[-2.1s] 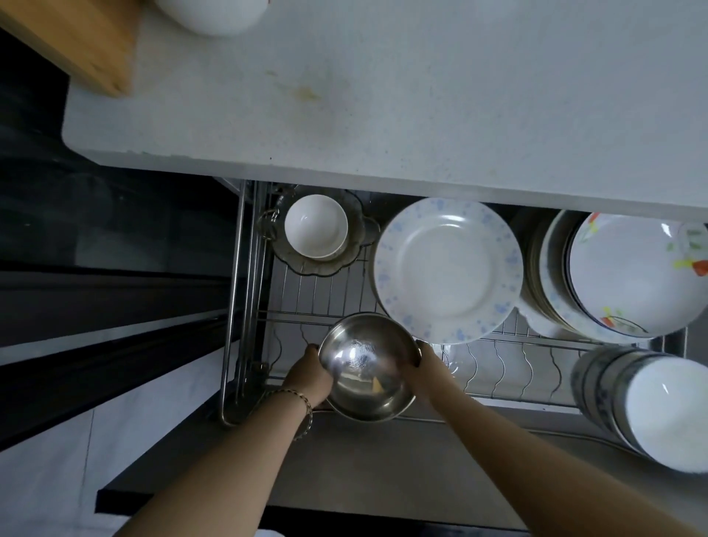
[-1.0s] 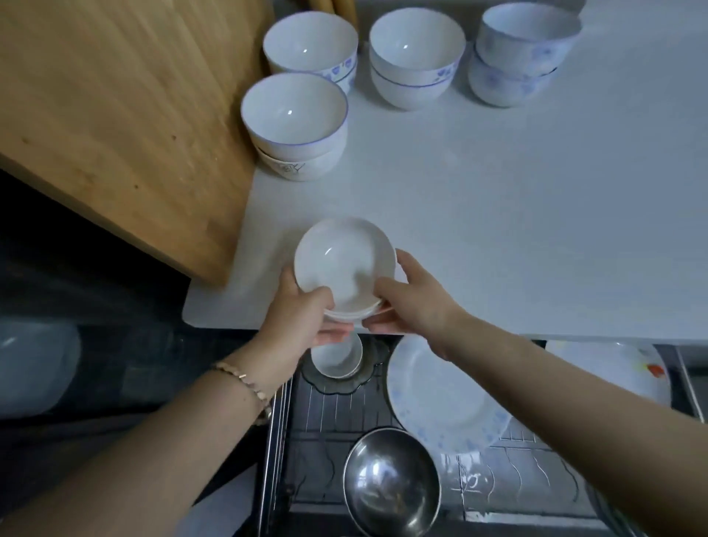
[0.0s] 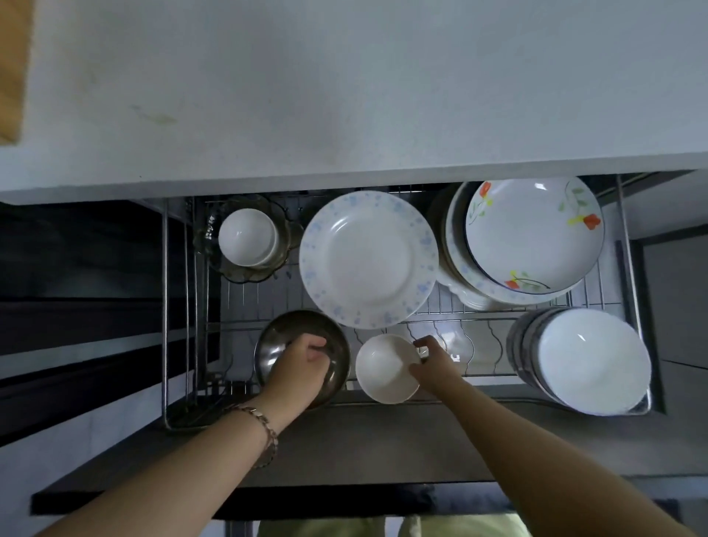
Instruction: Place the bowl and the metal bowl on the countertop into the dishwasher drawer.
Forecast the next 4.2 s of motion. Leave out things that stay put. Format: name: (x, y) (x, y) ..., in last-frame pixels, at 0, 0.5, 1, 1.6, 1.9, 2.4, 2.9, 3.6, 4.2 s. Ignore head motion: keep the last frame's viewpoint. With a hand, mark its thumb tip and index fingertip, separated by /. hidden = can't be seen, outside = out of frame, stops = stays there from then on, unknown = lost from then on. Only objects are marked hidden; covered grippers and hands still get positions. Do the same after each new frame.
stack of blue-rimmed white bowls: outside outside outside outside (280, 32) (531, 381) (475, 361) (470, 359) hidden
left hand: (322, 355)/(329, 343) (308, 347)/(318, 336) outside outside (214, 81)/(219, 32) (470, 379)/(490, 320) (398, 330)/(390, 314) (381, 331)/(385, 320) outside
right hand: (415, 369)/(412, 348) (401, 365)/(417, 343) (162, 2)/(179, 35) outside (340, 46)/outside (563, 304)/(518, 292) (496, 319)/(469, 296) (494, 327)/(487, 310) outside

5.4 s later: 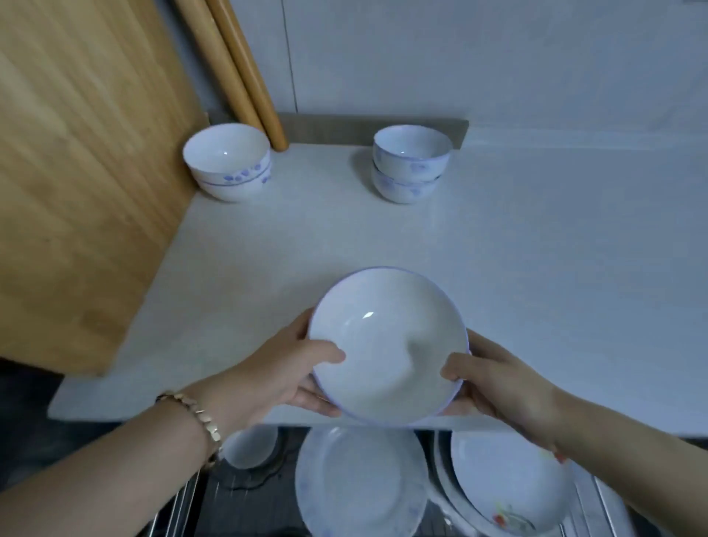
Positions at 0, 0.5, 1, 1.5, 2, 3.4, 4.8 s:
stack of blue-rimmed floral bowls: (388, 345) outside outside outside outside hidden outside
stack of blue-rimmed floral bowls: (228, 161) (228, 161) (228, 161) (228, 161) (228, 161) (228, 161) outside
left hand: (347, 354)/(350, 319) outside outside outside outside (194, 234)/(204, 229) outside
right hand: (433, 375)/(410, 343) outside outside outside outside (235, 165)/(251, 192) outside

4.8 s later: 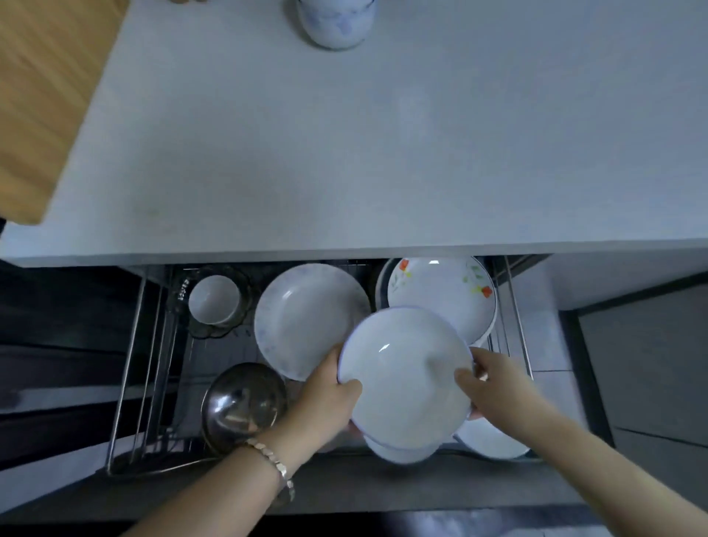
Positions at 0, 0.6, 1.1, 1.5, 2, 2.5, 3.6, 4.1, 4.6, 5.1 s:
stack of blue-rimmed floral bowls: (406, 378) (408, 424) (406, 423) (403, 417) stops
stack of pale blue patterned bowls: (336, 20) (336, 20) (336, 20) (336, 20) (336, 20) outside (260, 418) (249, 415) (251, 417) (233, 411)
left hand: (351, 382)/(366, 341) (366, 426)/(362, 389) (365, 408)/(361, 385) (298, 288)/(314, 285) (228, 95)/(240, 88) (233, 112)/(248, 107) (203, 428)/(232, 373) (206, 409)/(221, 373) (200, 404)/(223, 370) (200, 403)/(214, 364)
right hand: (461, 372)/(449, 382) (451, 423)/(446, 413) (444, 412)/(450, 401) (390, 282)/(373, 279) outside/(350, 23) (338, 18)/(352, 15) (296, 418)/(286, 368) (271, 424)/(285, 390) (274, 429)/(287, 396) (267, 413)/(283, 376)

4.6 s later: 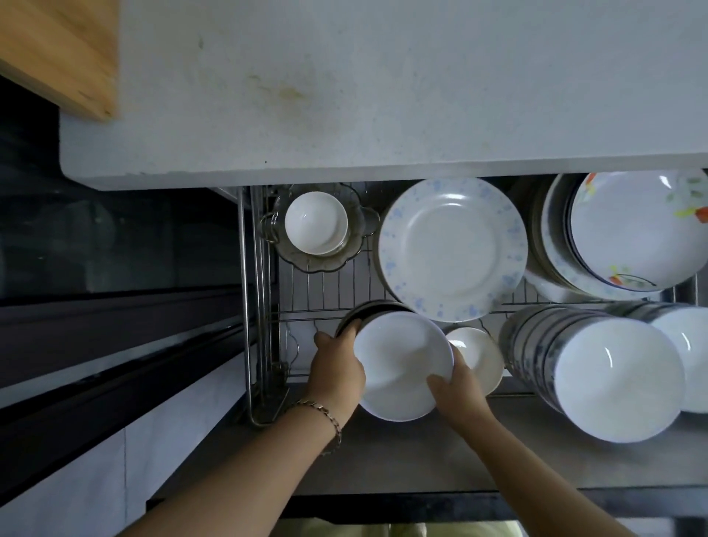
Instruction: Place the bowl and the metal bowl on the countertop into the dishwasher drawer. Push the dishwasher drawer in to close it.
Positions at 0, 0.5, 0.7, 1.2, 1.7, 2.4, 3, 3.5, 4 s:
stack of pale blue patterned bowls: (402, 365) (378, 358) (382, 358) (389, 361) (399, 363) (399, 363) (399, 363) (399, 363) hidden
wire-rack dishwasher drawer: (487, 312) (487, 312) (487, 312) (487, 312) (487, 312) (487, 312) (485, 285) (483, 209) (479, 212)
left hand: (342, 352)/(355, 312) (337, 349)/(339, 304) (338, 359)/(353, 313) (344, 354)/(351, 313) (354, 347)/(330, 315) (542, 519)/(516, 523) (506, 459)/(491, 452) (509, 324)/(486, 330) (511, 233)/(524, 210)
right hand: (433, 379)/(433, 340) (419, 361)/(424, 318) (428, 360)/(419, 315) (430, 349)/(425, 319) (448, 363)/(454, 343) outside (692, 451)/(699, 471) (688, 324)/(661, 328) (691, 224)/(660, 219)

